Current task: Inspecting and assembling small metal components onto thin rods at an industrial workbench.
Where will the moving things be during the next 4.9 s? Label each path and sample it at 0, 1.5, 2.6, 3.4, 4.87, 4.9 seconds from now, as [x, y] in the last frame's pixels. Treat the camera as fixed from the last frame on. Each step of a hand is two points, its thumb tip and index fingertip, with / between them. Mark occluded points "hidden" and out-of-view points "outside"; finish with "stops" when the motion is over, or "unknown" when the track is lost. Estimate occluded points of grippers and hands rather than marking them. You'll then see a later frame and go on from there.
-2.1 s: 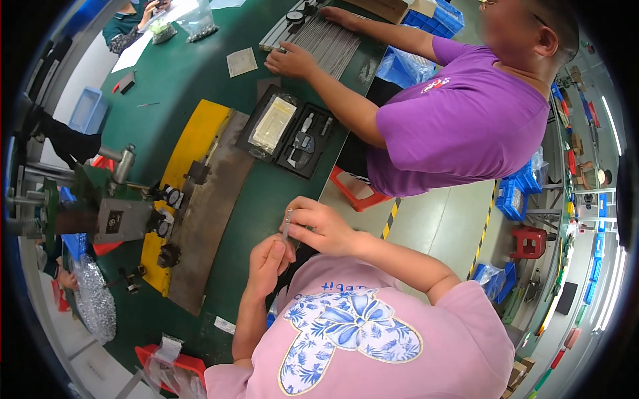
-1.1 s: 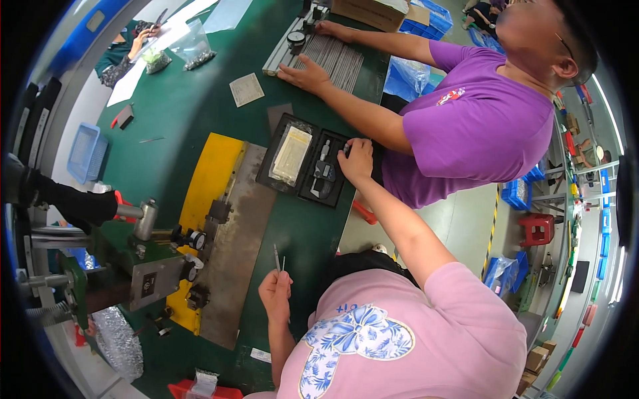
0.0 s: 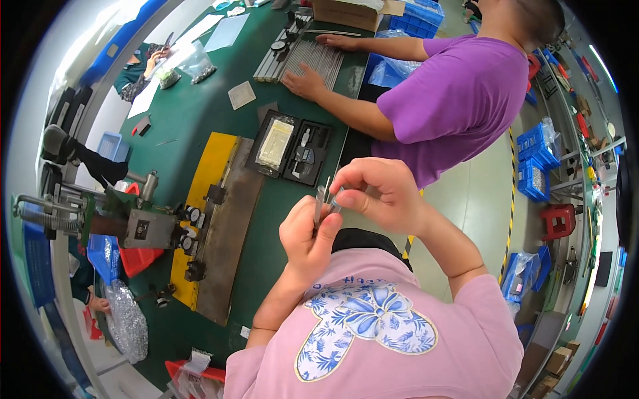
long thin metal rod: [336, 202] [327, 197] [333, 185] [340, 184] [334, 193] [335, 192]
short metal sleeve and pin bunch: [321, 202] [304, 206] [303, 202] [299, 214] [300, 205] [302, 205]
left hand: [339, 214]/[333, 217] [326, 215]/[326, 207] [318, 217]/[320, 223] [319, 221]/[320, 231] [318, 216]/[319, 226] [319, 216]/[320, 225]
right hand: [340, 198]/[338, 190] [322, 196]/[318, 199] [325, 178]/[331, 176] [337, 169]/[350, 164] [329, 196]/[326, 191] [329, 195]/[326, 189]

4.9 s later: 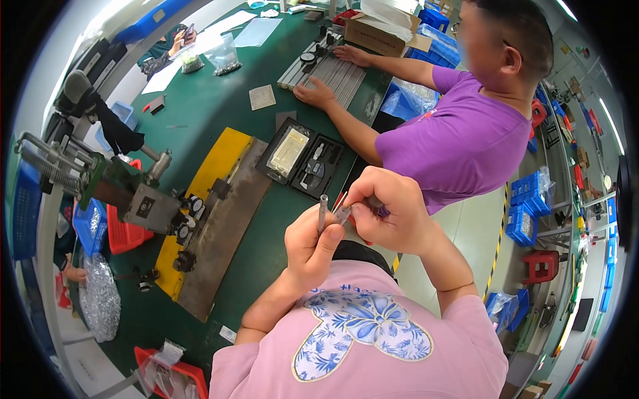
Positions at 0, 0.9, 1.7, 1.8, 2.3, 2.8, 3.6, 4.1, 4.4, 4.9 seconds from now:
long thin metal rod: [359, 204] [371, 187] [366, 181] [365, 182] [357, 189] [357, 196] [341, 206] [340, 193] [283, 186] [310, 123]
short metal sleeve and pin bunch: [323, 212] [323, 211] [343, 215] [344, 215] [343, 211] [322, 212] [335, 215] [332, 195] [275, 177] [276, 214]
left hand: [338, 225]/[335, 235] [338, 223]/[337, 233] [345, 227]/[344, 233] [345, 227]/[343, 234] [343, 226]/[341, 236] [331, 226]/[334, 235] [342, 225]/[346, 227] [329, 209]/[339, 216] [266, 161]/[281, 175] [280, 223]/[283, 223]
right hand: [353, 207]/[353, 201] [381, 174]/[379, 168] [374, 165]/[381, 160] [369, 167]/[380, 162] [359, 175]/[371, 167] [363, 186]/[367, 183] [358, 199]/[335, 208] [369, 186]/[356, 190] [324, 241]/[325, 240] [303, 137]/[301, 146]

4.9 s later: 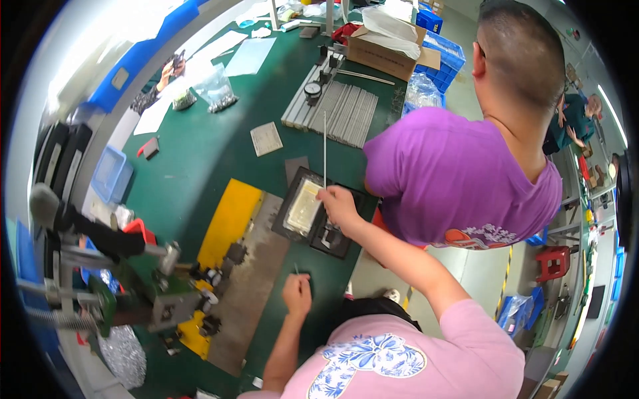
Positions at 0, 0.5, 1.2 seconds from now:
long thin metal rod: [324, 175] [326, 114] hidden
short metal sleeve and pin bunch: [297, 271] [304, 285] hidden
left hand: [302, 280]/[304, 279] [307, 294]/[311, 290] [293, 279]/[292, 273]
right hand: [318, 192]/[317, 201] [317, 133]/[320, 140] [446, 291]/[440, 285]

